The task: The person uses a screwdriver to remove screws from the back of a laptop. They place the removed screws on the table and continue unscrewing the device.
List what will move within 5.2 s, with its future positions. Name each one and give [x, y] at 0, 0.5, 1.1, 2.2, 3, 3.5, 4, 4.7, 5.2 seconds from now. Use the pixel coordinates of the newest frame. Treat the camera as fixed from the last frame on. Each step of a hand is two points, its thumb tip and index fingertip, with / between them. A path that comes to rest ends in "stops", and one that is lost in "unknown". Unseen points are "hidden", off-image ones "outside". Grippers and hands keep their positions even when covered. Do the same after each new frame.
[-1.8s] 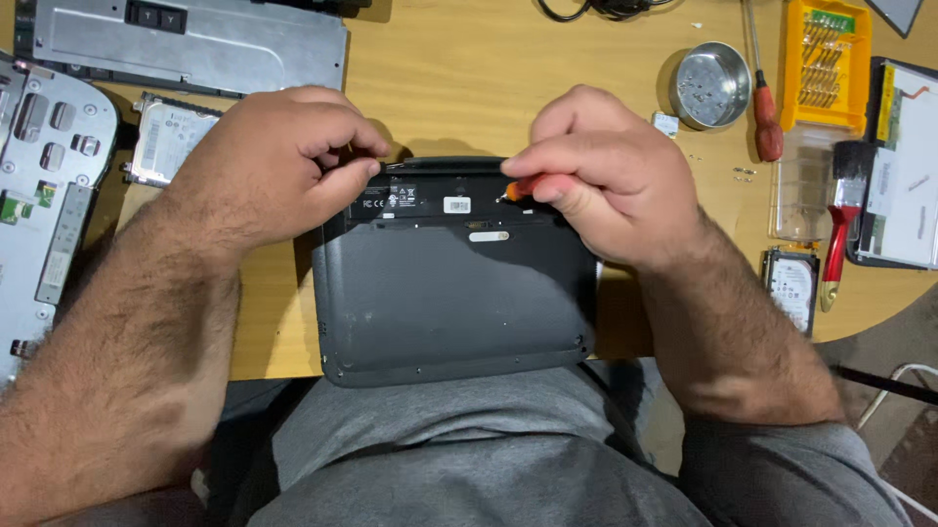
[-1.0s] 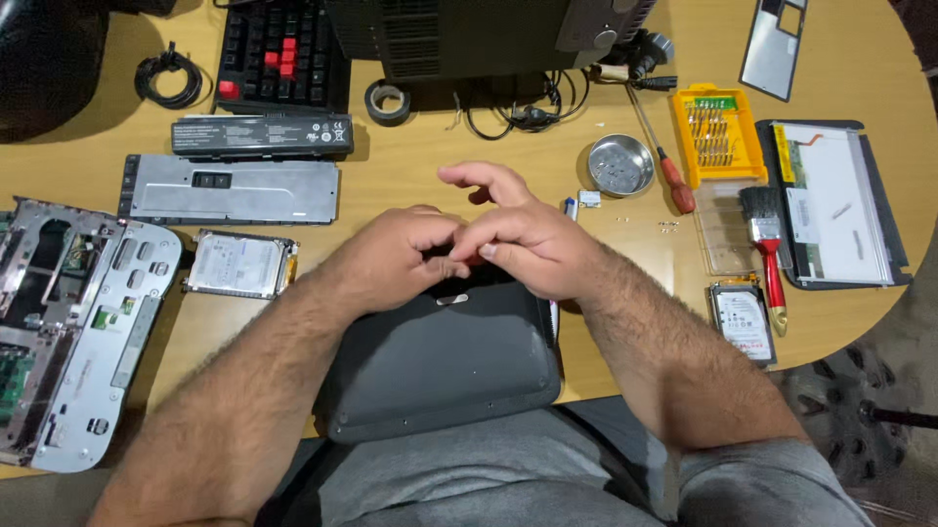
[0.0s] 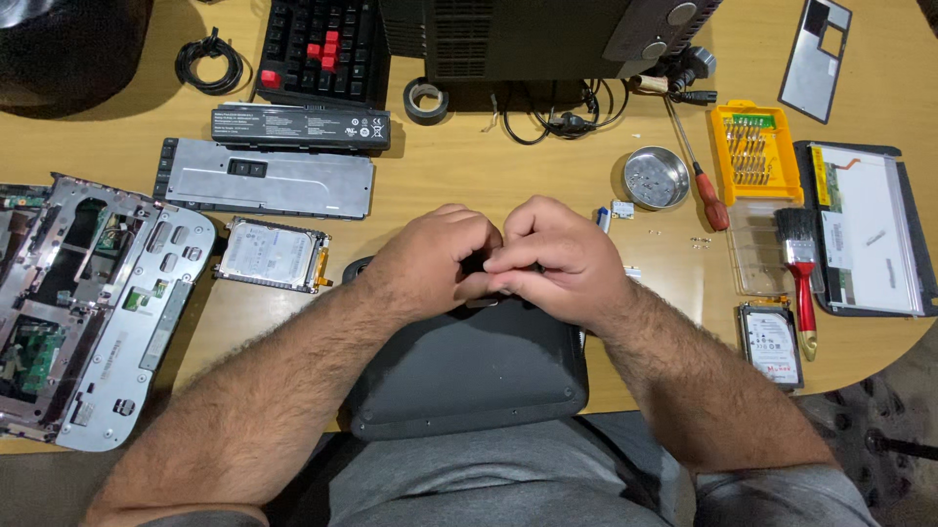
orange and red precision screwdriver: hidden hidden hidden [498, 267] hidden hidden hidden hidden [616, 266]
tiny silver screw: hidden hidden hidden hidden hidden [502, 241] [633, 252] [784, 266] hidden
left hand: [509, 282]/[488, 259] [502, 281]/[481, 263] [507, 276]/[480, 258] [462, 253]/[467, 243] [490, 261]/[483, 259] [497, 254]/[501, 253] [496, 258]/[503, 241] [486, 265]/[491, 249] [470, 273]/[483, 266]
right hand: [490, 278]/[488, 266] [490, 275]/[486, 265] [496, 270]/[489, 257] [503, 260]/[482, 256] [551, 238]/[534, 250] [505, 249]/[506, 248] [541, 236]/[542, 235] [800, 279]/[802, 291] [601, 263]/[617, 246]

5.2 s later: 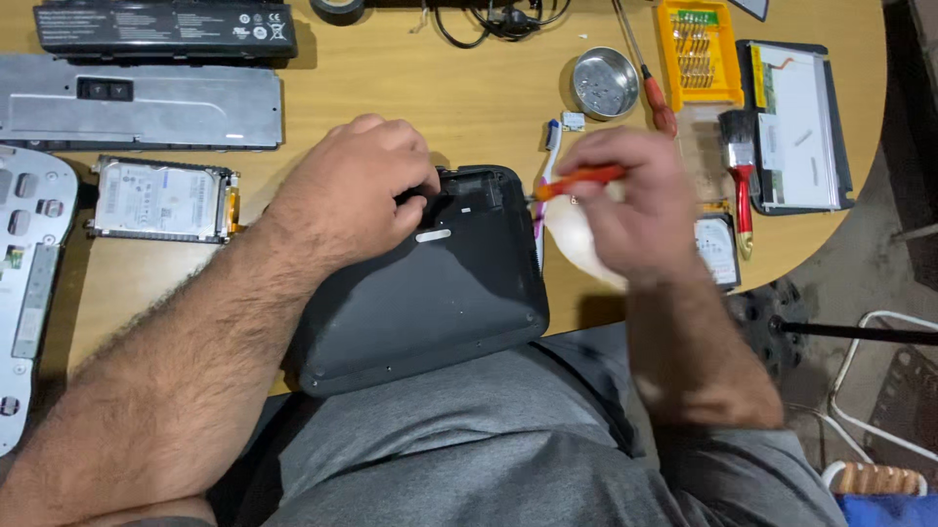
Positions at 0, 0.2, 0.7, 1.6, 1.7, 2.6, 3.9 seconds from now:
orange and red precision screwdriver: [580, 180] [520, 180] [594, 151] [579, 111] [588, 108] hidden [280, 186]
small dark gray laptop: [415, 284] [415, 284] [415, 284] [412, 289] [410, 287] [433, 293] [433, 293]
left hand: [418, 204]/[431, 195] [399, 199]/[431, 175] [312, 126]/[333, 120] [372, 207]/[371, 184] [371, 210]/[369, 181] [316, 118]/[368, 159] [265, 183]/[286, 181]
right hand: [564, 178]/[581, 156] [510, 173]/[513, 165] [603, 137]/[623, 117] [594, 101]/[593, 83] [603, 95]/[600, 82] [609, 93]/[589, 116] [284, 199]/[272, 163]

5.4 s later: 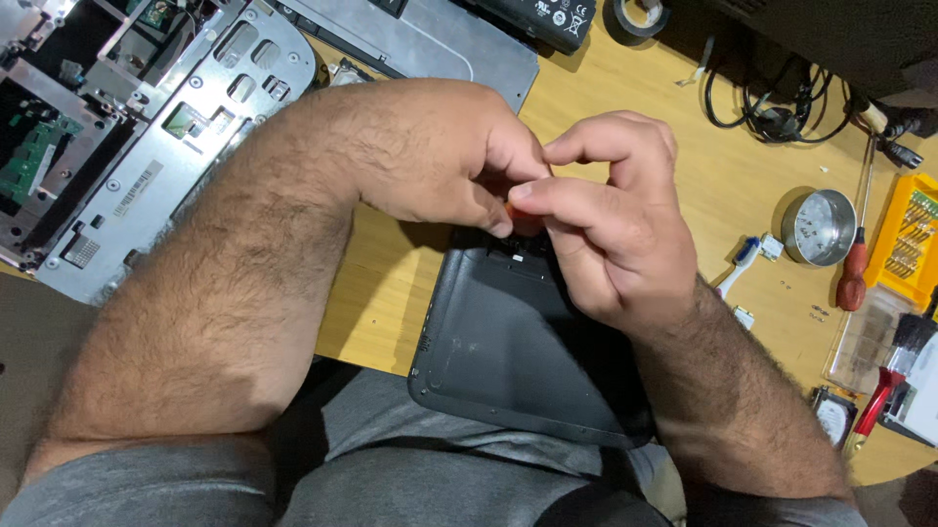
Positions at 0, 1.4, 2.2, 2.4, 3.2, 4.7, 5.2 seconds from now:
orange and red precision screwdriver: [520, 217] [550, 229] [550, 238] [537, 230] hidden [588, 213] [516, 436]
left hand: [513, 230]/[521, 241] [510, 242]/[520, 216] [526, 254]/[509, 224] [520, 259]/[502, 222] [504, 249]/[485, 221] [454, 167]/[481, 165] [467, 190]/[486, 197]
right hand: [549, 196]/[518, 195] [527, 252]/[524, 184] [519, 249]/[517, 211] [536, 237]/[522, 202] [565, 221]/[517, 215] [597, 214]/[595, 185] [556, 460]/[546, 446]

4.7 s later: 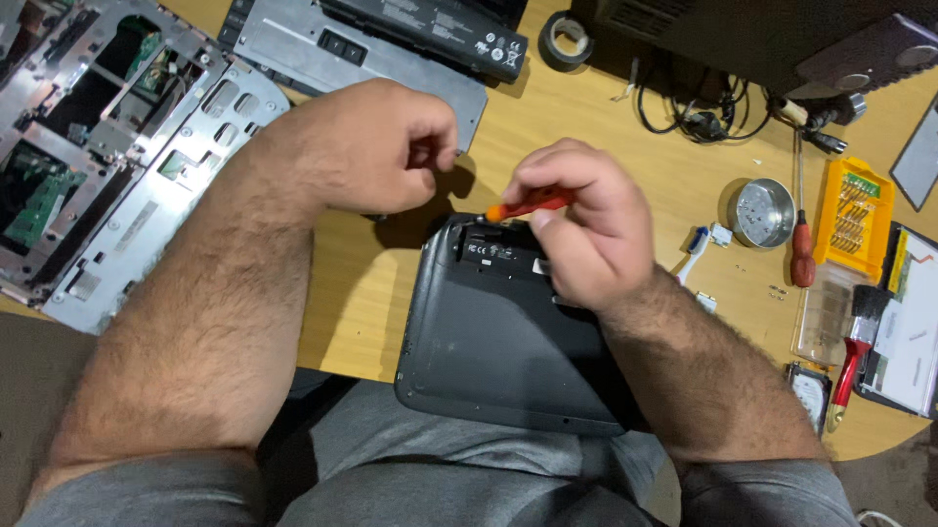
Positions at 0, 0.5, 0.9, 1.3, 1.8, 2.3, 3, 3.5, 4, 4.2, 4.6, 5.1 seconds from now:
orange and red precision screwdriver: [528, 205] [479, 401] [439, 411] [428, 415] [415, 419] [431, 442] hidden hidden hidden hidden hidden hidden
left hand: [416, 182]/[439, 178] [427, 199]/[443, 203] [381, 387]/[394, 367] [403, 407]/[400, 376] [394, 403]/[388, 381] [410, 397]/[402, 370] [410, 430]/[398, 393] [422, 435]/[415, 425] [445, 441]/[416, 407] [422, 432]/[415, 423] [444, 441]/[405, 406] [416, 457]/[398, 416]
right hand: [537, 206]/[528, 179] [519, 421]/[503, 401] [442, 423]/[427, 407] [413, 468]/[397, 424] [393, 460]/[378, 403] [409, 476]/[410, 447] [431, 495]/[375, 464] [421, 487]/[378, 487] [421, 486]/[391, 483] [444, 462]/[387, 493] [417, 498]/[393, 480] [436, 506]/[386, 509]

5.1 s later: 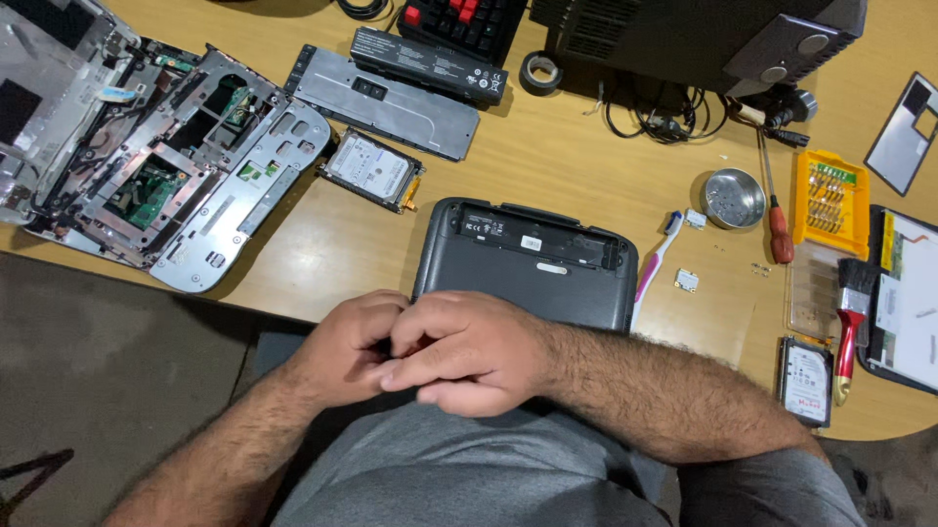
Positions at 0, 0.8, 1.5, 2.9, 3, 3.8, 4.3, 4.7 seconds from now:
left hand: [411, 371]/[401, 355] [427, 368]/[408, 353] [420, 374]/[403, 352] [412, 352]/[400, 339] [406, 353]/[400, 336] [417, 352]/[412, 330] stops
right hand: [420, 388]/[381, 386] [403, 393]/[379, 368] [403, 405]/[378, 382] [424, 358]/[370, 365] [411, 367]/[371, 354] [420, 353]/[389, 345] [427, 347]/[403, 355] [433, 350]/[388, 365]

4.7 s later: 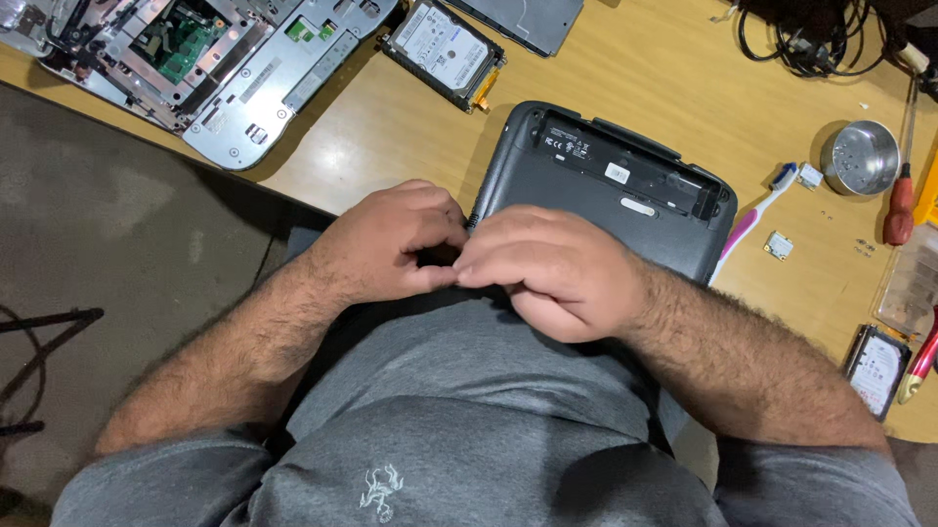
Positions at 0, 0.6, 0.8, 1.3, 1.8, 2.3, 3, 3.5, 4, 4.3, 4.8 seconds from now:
orange and red precision screwdriver: hidden [483, 260] hidden hidden hidden hidden hidden hidden hidden hidden outside
tiny silver screw: hidden hidden hidden hidden hidden hidden [474, 257] hidden hidden hidden outside
left hand: [471, 275]/[471, 249] [471, 276]/[466, 249] [471, 273]/[467, 249] [478, 265]/[463, 262] [483, 269]/[463, 262] [475, 274]/[445, 259] [471, 270]/[471, 249] [486, 226]/[489, 230] [686, 141]/[670, 144] [630, 152]/[615, 154] [614, 152]/[612, 147]
right hand: [508, 276]/[455, 283] [492, 280]/[464, 282] [511, 265]/[454, 267] [476, 289]/[453, 267] [499, 267]/[457, 281] [492, 268]/[456, 277] [504, 255]/[476, 258] [592, 219]/[563, 223] [701, 145]/[711, 131] [646, 154]/[646, 156] outside

